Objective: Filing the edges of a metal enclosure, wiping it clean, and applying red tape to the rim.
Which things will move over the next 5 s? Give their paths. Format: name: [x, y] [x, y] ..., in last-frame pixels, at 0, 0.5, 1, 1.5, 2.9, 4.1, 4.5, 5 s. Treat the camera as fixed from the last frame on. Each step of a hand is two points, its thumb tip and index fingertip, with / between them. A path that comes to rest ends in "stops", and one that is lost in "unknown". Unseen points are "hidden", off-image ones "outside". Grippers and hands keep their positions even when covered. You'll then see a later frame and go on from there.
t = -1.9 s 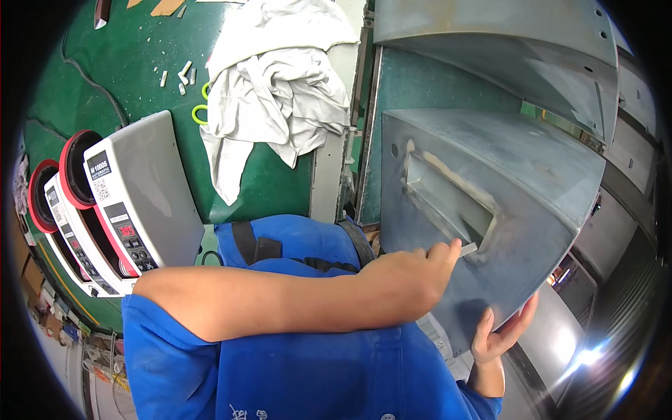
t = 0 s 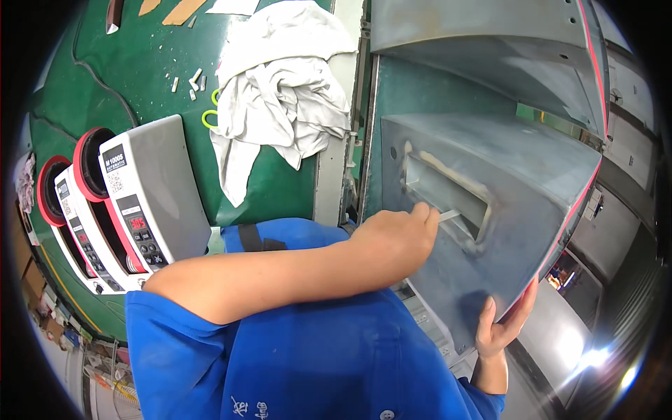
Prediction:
flat metal file with red handle: [441, 217] [468, 229] [394, 170] [383, 175] [391, 182] [391, 148] [364, 137] [367, 142]
left hand: [410, 243]/[430, 211] [465, 249]/[478, 240] [400, 182]/[409, 171] [380, 181]/[383, 179] [414, 188]/[409, 178] [419, 156]/[407, 152] [386, 142]/[374, 139] [382, 148]/[369, 143]
right hand: [490, 302]/[534, 276] [493, 297]/[532, 267] [493, 292]/[535, 267] [493, 290]/[534, 265] [494, 293]/[532, 270] [493, 294]/[518, 274] [492, 294]/[514, 276] [493, 291]/[512, 275]

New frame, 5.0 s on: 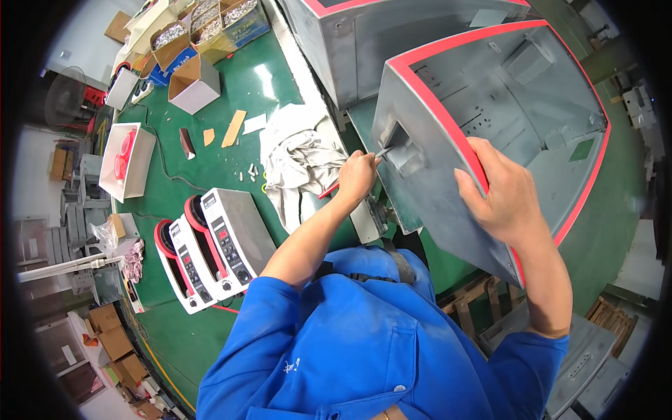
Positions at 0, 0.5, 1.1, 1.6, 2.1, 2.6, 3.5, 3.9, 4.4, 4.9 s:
flat metal file with red handle: [368, 163] [357, 174] [311, 175] [499, 195] [566, 230] [541, 236] [552, 168] [568, 156] [563, 157] [560, 141]
left hand: [380, 161]/[371, 164] [367, 174]/[360, 170] [316, 174]/[320, 172] [503, 199]/[516, 173] [565, 232]/[566, 231] [545, 243]/[542, 242] [560, 172]/[558, 172] [573, 157]/[571, 156] [569, 153]/[566, 154] [562, 138]/[561, 139]
right hand: [464, 174]/[470, 148] [465, 173]/[470, 151] [466, 170]/[470, 141] [479, 286]/[492, 217] [566, 282]/[573, 262] [591, 210]/[583, 208] [600, 175]/[596, 177] [625, 175]/[623, 174] [632, 187]/[634, 191] [611, 173]/[609, 171]

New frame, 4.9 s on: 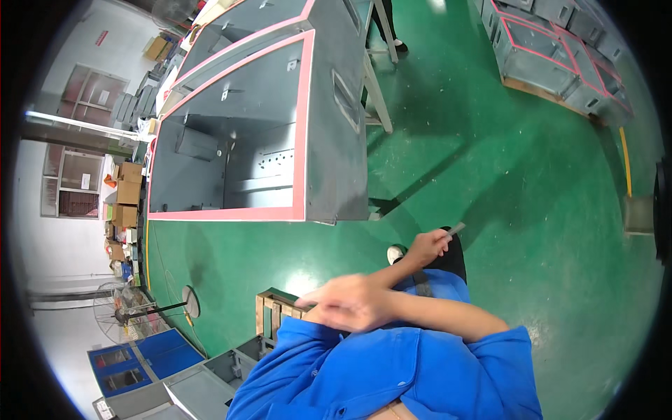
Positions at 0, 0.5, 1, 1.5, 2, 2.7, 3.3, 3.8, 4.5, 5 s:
flat metal file with red handle: [441, 240] [444, 178] [416, 127] [386, 106] [384, 113] [375, 117] [380, 119] [380, 117] [384, 114] [376, 109]
left hand: [446, 239]/[449, 239] [434, 169]/[433, 162] [308, 88]/[293, 65] [310, 106]/[296, 73] [279, 119]/[265, 124] [280, 119]/[272, 127] [279, 118]/[273, 127] [281, 116]/[275, 125] [279, 117]/[282, 130] [276, 119]/[274, 130]
right hand: [332, 312]/[315, 299] [451, 186]/[441, 186] [428, 129]/[418, 125] [395, 99]/[384, 100] [388, 111]/[389, 113] [381, 117]/[388, 123] [381, 120]/[388, 127] [382, 118]/[389, 125] [381, 114]/[389, 122] [379, 104]/[386, 107]

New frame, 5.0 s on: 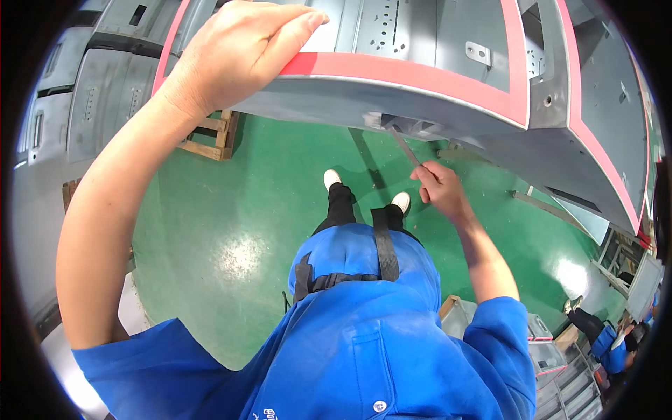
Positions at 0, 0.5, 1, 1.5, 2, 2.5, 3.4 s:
flat metal file with red handle: [416, 163] [418, 147] [418, 148] [421, 145] [422, 148] [422, 149] [425, 154]
right hand: [420, 170]/[417, 177] [428, 155]/[427, 166] [428, 155]/[426, 165] [428, 154]/[428, 163] [426, 154]/[426, 163] [426, 155]/[425, 164] [429, 161]/[431, 169]

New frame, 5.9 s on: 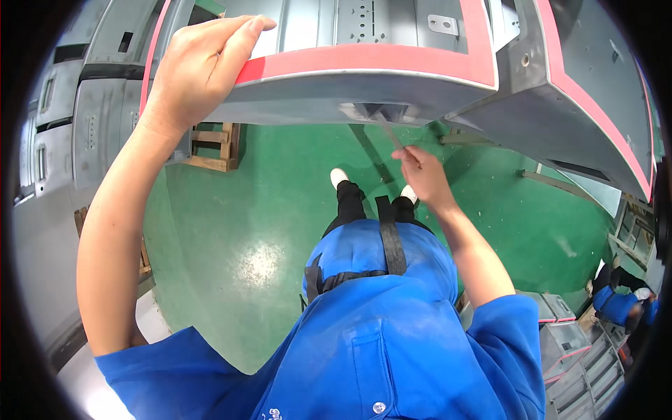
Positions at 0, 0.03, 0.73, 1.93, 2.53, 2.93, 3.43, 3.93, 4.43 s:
flat metal file with red handle: [400, 148] [403, 145] [419, 139] [419, 132] [413, 129] [415, 128] [413, 131] [409, 129] [407, 136]
right hand: [400, 155]/[393, 159] [402, 152]/[397, 155] [424, 148]/[423, 143] [456, 149]/[431, 129] [445, 146]/[423, 126] [453, 146]/[425, 123] [447, 153]/[426, 127] [447, 155]/[420, 127] [437, 166]/[415, 133]

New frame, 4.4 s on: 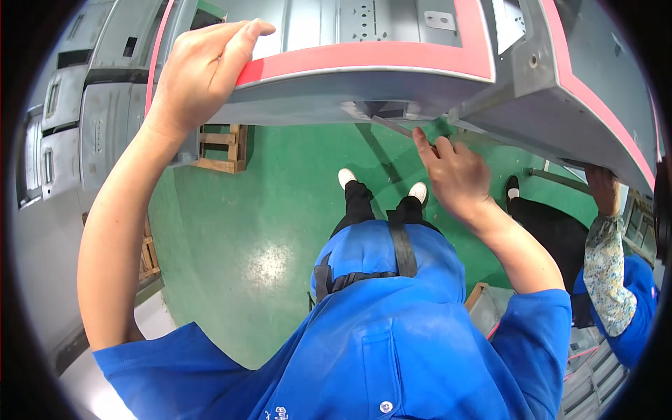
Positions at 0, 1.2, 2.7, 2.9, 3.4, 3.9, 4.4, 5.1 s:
flat metal file with red handle: [411, 134] [394, 159] [387, 162] [391, 164] [387, 157] [388, 156] [386, 159] [378, 189]
right hand: [442, 163]/[418, 131] [405, 184]/[401, 157] [390, 184]/[391, 159] [392, 189]/[395, 163] [393, 181]/[392, 157] [395, 183]/[393, 159] [394, 180]/[393, 155] [392, 202]/[389, 182]

